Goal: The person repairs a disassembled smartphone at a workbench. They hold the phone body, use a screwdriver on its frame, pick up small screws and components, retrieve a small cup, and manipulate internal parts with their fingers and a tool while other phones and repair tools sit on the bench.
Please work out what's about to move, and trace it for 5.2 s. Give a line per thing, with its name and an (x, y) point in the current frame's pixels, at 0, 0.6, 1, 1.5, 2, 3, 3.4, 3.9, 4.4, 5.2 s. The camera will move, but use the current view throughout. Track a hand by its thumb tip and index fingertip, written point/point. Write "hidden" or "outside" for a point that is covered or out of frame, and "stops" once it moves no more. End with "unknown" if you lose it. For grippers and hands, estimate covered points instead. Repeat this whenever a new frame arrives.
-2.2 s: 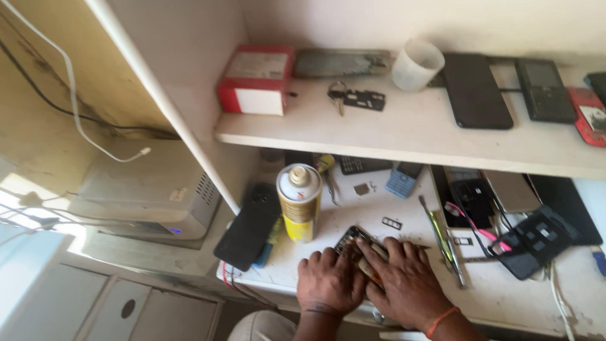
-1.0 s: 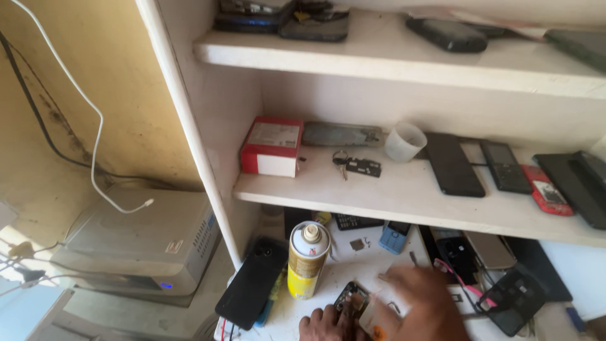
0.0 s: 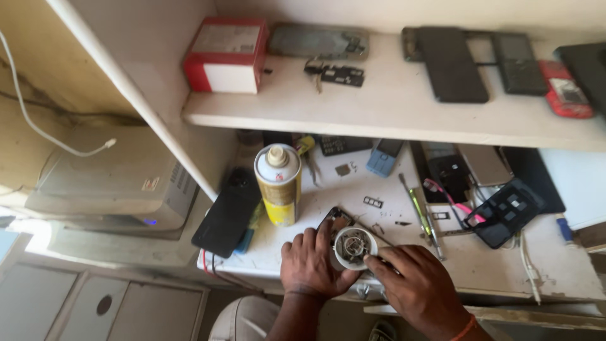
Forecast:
small translucent white plastic cup: (355, 247) (349, 252) (344, 253) (347, 252) (351, 252) (352, 250) (354, 252) (350, 251) (349, 252) (345, 248)
left hand: (359, 268)/(325, 219) (356, 271)/(336, 223) (353, 273)/(326, 229) (356, 268)/(327, 230) stops
right hand: (389, 280)/(372, 256) (376, 280)/(362, 262) (366, 278)/(356, 263) (357, 267)/(358, 254) (362, 261)/(367, 255) (367, 254)/(369, 249) (366, 259)/(370, 253) (365, 252)/(368, 246) (362, 257)/(365, 254) (348, 256)/(351, 252)

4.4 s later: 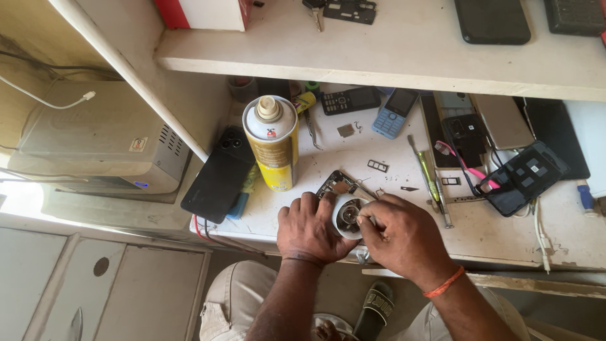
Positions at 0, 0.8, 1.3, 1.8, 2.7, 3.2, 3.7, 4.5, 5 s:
left hand: (360, 234)/(330, 195) (351, 231)/(331, 196) (360, 233)/(331, 195) (358, 233)/(328, 194) (354, 234)/(330, 195) (356, 234)/(330, 195) (358, 235)/(326, 196) (367, 238)/(314, 180) (338, 217)/(327, 183)
right hand: (364, 223)/(367, 220) (349, 222)/(353, 218) (360, 219)/(362, 215) (363, 222)/(363, 214) (350, 226)/(353, 217) (355, 219)/(359, 220) (363, 215)/(364, 210) (368, 208)/(363, 207) (369, 202)/(366, 203)

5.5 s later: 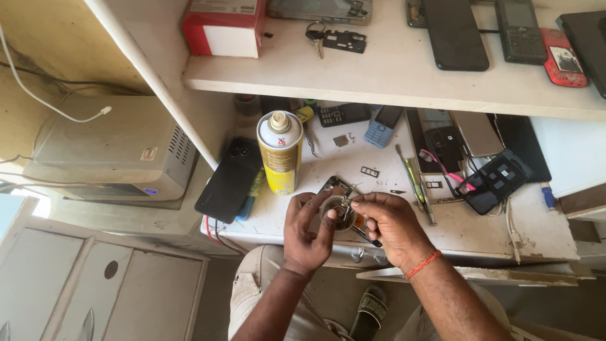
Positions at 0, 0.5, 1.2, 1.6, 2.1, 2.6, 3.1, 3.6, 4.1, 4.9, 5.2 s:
small metal component: (346, 201) (342, 203) (342, 205) (341, 208) (341, 209) (340, 208) (340, 209) (335, 207) stops
left hand: (335, 212)/(329, 192) (336, 210)/(337, 192) (340, 212)/(339, 202) (338, 215)/(338, 208) (335, 214)/(335, 208) (337, 215)/(336, 209) (338, 215)/(338, 208) stops
right hand: (357, 205)/(356, 206) (350, 207)/(350, 208) (352, 206)/(351, 210) (350, 208)/(348, 210) (350, 210)/(346, 206) (347, 211)/(348, 209) (348, 208)/(347, 206) (343, 214)/(341, 204) (338, 216)/(341, 207) stops

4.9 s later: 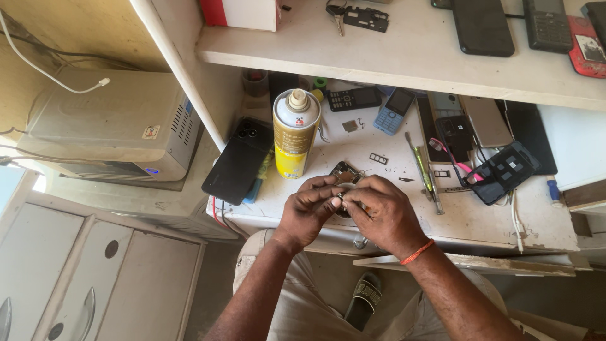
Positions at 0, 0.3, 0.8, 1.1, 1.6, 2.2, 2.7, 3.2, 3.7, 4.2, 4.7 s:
small translucent white plastic cup: (346, 201) (346, 201) (346, 201) (346, 201) (346, 201) (346, 201) (346, 201) (346, 201) (346, 201) (355, 195) (347, 138)
small metal component: (341, 196) (340, 194) (341, 194) (340, 193) (341, 193) (339, 192) (341, 192) (347, 190) (351, 189) hidden hidden
left hand: (340, 202)/(344, 191) (340, 201)/(344, 191) (339, 198)/(343, 190) (339, 199)/(343, 189) (339, 199)/(342, 191) (339, 200)/(342, 191) (340, 199)/(343, 191) (343, 203)/(345, 192) (343, 203)/(344, 190) (321, 189)/(321, 192) (337, 199)/(323, 193)
right hand: (346, 204)/(347, 198) (346, 202)/(348, 196) (346, 203)/(348, 196) (346, 200)/(346, 193) (348, 198)/(350, 195) (346, 199)/(345, 192) (349, 195)/(350, 190) (357, 188)/(359, 188) (358, 194)/(360, 190) (371, 183)/(373, 179) (360, 136)/(361, 137)

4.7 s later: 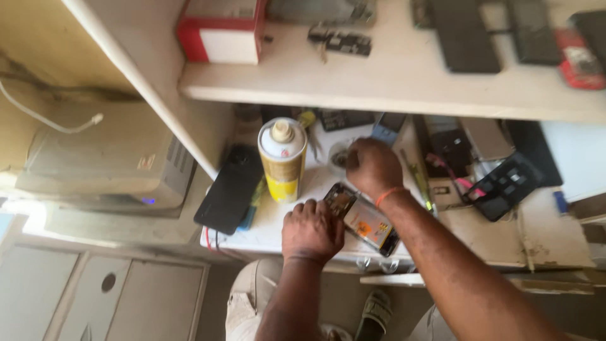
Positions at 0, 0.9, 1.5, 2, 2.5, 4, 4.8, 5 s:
right hand: (357, 154)/(357, 155) (353, 204)/(352, 200) (352, 204)/(347, 199) (354, 204)/(350, 199) (354, 205)/(348, 204) (363, 215)/(350, 206) (363, 218)/(353, 209) (362, 217)/(353, 210)

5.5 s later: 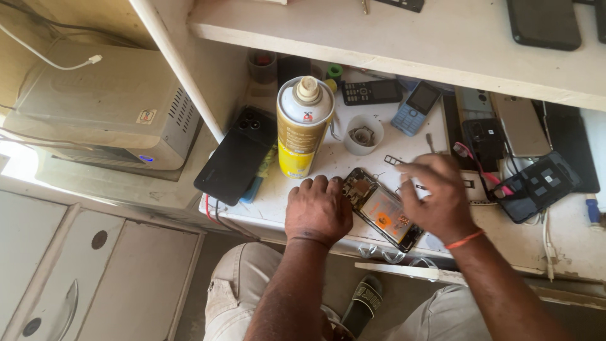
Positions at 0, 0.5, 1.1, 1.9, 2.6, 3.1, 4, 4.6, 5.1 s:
yellow-green precision screwdriver: (445, 179) (445, 179) (464, 149) (387, 174) stops
right hand: (408, 179)/(401, 168) (438, 177)/(446, 176) (449, 158)/(447, 157) (367, 182)/(409, 149) (366, 183)/(399, 150) (365, 183)/(397, 150) (367, 182)/(405, 149) stops

